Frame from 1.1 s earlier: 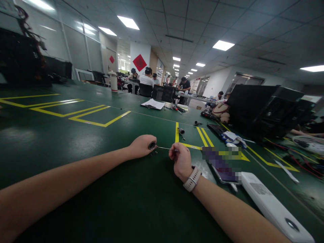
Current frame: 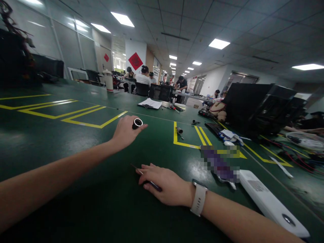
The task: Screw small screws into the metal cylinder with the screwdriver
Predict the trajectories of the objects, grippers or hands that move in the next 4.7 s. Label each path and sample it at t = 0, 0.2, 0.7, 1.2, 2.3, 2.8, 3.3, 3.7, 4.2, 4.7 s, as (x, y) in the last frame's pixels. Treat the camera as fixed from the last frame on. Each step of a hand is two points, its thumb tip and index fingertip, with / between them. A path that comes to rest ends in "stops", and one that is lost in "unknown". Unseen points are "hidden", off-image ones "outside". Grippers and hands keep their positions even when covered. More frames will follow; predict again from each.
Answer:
metal cylinder: (137, 124) (136, 131) (143, 150) (150, 164) (154, 171) (152, 174) (152, 176) stops
purple-handled screwdriver: (150, 182) (162, 190) (182, 166) (180, 171) (184, 192) (180, 200) (179, 198) (177, 198) (165, 195) (164, 194)
left hand: (147, 125)/(140, 125) (148, 132)/(142, 132) (146, 155)/(150, 146) (153, 169)/(156, 155) (159, 176)/(162, 164) (159, 174)/(162, 167) (159, 175)/(163, 167) stops
right hand: (147, 190)/(136, 189) (161, 199)/(148, 192) (183, 156)/(177, 165) (178, 157)/(181, 177) (175, 184)/(173, 200) (168, 196)/(169, 205) (173, 195)/(171, 207) (170, 196)/(169, 207) (157, 208)/(167, 208) (156, 210)/(165, 212)

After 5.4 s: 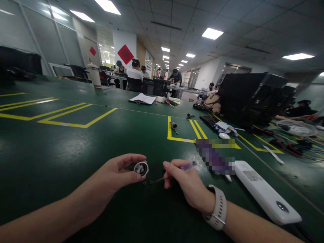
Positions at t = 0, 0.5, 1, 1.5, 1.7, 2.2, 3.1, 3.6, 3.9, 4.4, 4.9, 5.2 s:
metal cylinder: (141, 169) (145, 172) (148, 179) (145, 183) (145, 183) (138, 161) (148, 174) (149, 175) (146, 170) (145, 169) (147, 177) (147, 180)
purple-handled screwdriver: (175, 172) (175, 185) (177, 204) (171, 217) (169, 222) (175, 181) (170, 184) (173, 181) (168, 184) (178, 195) (169, 216) (167, 225)
small screw: (151, 182) (157, 185) hidden hidden hidden hidden hidden hidden hidden hidden hidden hidden
left hand: (147, 172)/(148, 160) (149, 175)/(150, 164) (150, 183)/(155, 168) (149, 182)/(156, 173) (149, 183)/(157, 174) (145, 165)/(145, 154) (151, 178)/(151, 164) (152, 179)/(152, 165) (149, 172)/(148, 162) (147, 172)/(148, 161) (150, 181)/(153, 166) (149, 181)/(154, 168)
right hand: (164, 162)/(165, 178) (162, 174)/(168, 193) (161, 197)/(161, 208) (154, 205)/(156, 213) (151, 209)/(154, 215) (165, 171)/(161, 191) (156, 175)/(156, 193) (160, 171)/(159, 189) (156, 174)/(156, 191) (163, 180)/(162, 201) (153, 203)/(153, 210) (148, 209)/(153, 215)

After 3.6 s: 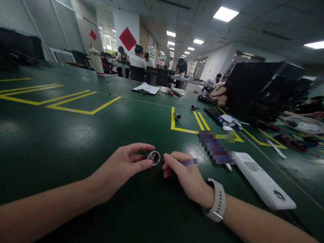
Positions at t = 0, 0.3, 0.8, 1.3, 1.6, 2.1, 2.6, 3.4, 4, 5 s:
metal cylinder: (153, 158) (151, 153) (150, 153) (152, 160) (152, 162) (149, 163) (150, 164) (148, 164) (141, 145) (138, 120)
purple-handled screwdriver: (176, 165) (171, 167) (181, 176) (173, 193) (170, 200) (168, 205) (167, 206) (163, 209) (179, 168) (164, 128)
left hand: (157, 161)/(156, 149) (154, 155)/(152, 147) (152, 155)/(153, 146) (154, 163)/(157, 150) (154, 163)/(159, 152) (152, 162)/(158, 155) (152, 163)/(159, 156) (151, 164)/(158, 158) (145, 150)/(150, 139) (149, 123)/(143, 124)
right hand: (164, 155)/(163, 171) (160, 158)/(159, 172) (167, 162)/(166, 181) (158, 181)/(158, 187) (153, 186)/(158, 192) (150, 189)/(156, 196) (149, 191)/(157, 197) (144, 196)/(155, 202) (163, 158)/(166, 170) (162, 124)/(158, 125)

